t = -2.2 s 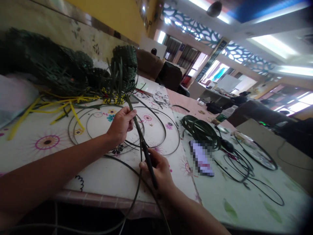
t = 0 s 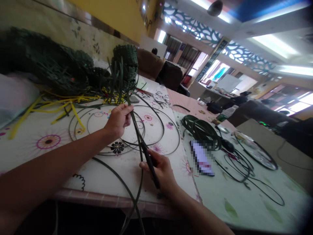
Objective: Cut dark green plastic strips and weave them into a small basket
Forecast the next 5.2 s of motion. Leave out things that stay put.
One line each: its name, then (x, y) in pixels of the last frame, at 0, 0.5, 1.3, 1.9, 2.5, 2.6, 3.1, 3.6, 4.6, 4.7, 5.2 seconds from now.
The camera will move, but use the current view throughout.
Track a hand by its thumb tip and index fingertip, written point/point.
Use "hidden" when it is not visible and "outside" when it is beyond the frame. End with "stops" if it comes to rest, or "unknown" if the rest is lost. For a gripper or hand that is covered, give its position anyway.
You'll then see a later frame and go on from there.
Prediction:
right hand: (138, 163)/(141, 162) (138, 164)/(140, 155) (139, 164)/(143, 161) (138, 165)/(141, 155) (140, 163)/(142, 155) (140, 164)/(142, 156) (138, 166)/(140, 159) (141, 163)/(144, 164) (140, 163)/(141, 156) (140, 164)/(141, 154) (140, 163)/(142, 161)

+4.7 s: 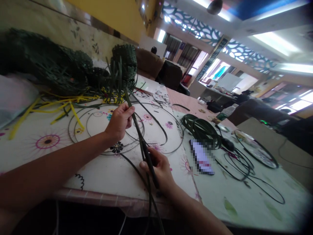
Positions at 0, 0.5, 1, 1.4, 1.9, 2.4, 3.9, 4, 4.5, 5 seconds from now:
right hand: (139, 163)/(140, 153) (139, 163)/(142, 160) (140, 162)/(144, 163) (138, 163)/(140, 153) (139, 163)/(142, 160) (139, 162)/(142, 159) (139, 161)/(143, 161) (138, 162)/(141, 161) (138, 162)/(141, 153) (138, 160)/(141, 153)

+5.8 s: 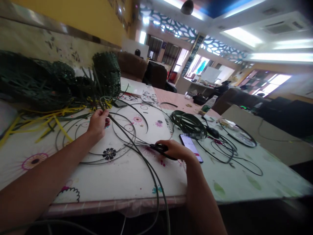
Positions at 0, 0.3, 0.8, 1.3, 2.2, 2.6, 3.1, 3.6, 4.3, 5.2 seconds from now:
black scissors: (159, 149) (167, 150) (154, 143) (150, 148) (141, 148) (136, 145) (138, 147) (139, 148) stops
left hand: (108, 110)/(106, 114) (107, 110)/(103, 114) (116, 112)/(109, 118) (114, 110)/(106, 116) (118, 112)/(109, 118) (113, 108)/(105, 115) (116, 110)/(109, 115) (117, 110)/(109, 115) (119, 114)/(113, 118) (117, 112)/(110, 118)
right hand: (160, 155)/(154, 147) (167, 161)/(156, 147) (150, 149)/(146, 137) (148, 158)/(143, 145) (135, 154)/(133, 147) (132, 150)/(131, 147) (136, 155)/(131, 147) (136, 155)/(131, 147) (133, 156)/(131, 149) (132, 158)/(130, 147)

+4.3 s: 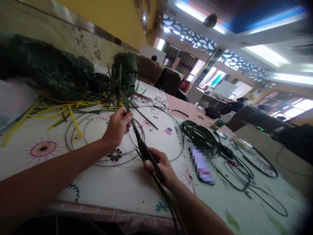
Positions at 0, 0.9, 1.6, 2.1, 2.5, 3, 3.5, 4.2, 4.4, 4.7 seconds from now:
right hand: (143, 163)/(140, 154) (140, 165)/(138, 152) (141, 164)/(138, 154) (138, 167)/(136, 156) (140, 166)/(138, 156) (139, 166)/(137, 154) (138, 167)/(136, 160) (138, 167)/(137, 163) (138, 168)/(137, 156) (138, 167)/(137, 159)

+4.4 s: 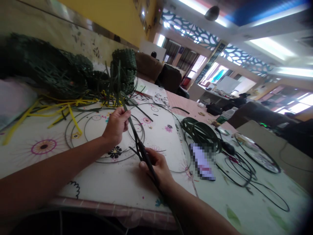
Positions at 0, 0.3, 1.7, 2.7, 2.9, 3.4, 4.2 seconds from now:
right hand: (137, 165)/(136, 152) (137, 163)/(136, 155) (139, 162)/(137, 152) (138, 163)/(137, 161) (138, 164)/(137, 155) (140, 162)/(136, 155) (136, 165)/(136, 158)

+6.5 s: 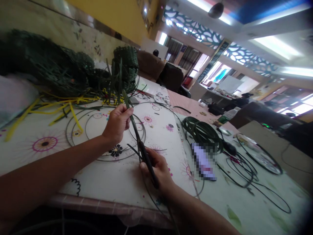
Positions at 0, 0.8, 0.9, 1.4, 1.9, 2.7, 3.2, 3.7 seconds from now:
right hand: (138, 165)/(138, 153) (139, 164)/(139, 154) (139, 163)/(138, 158) (138, 164)/(139, 154) (137, 165)/(137, 155) (138, 164)/(137, 156) (138, 163)/(138, 160) (140, 163)/(139, 158)

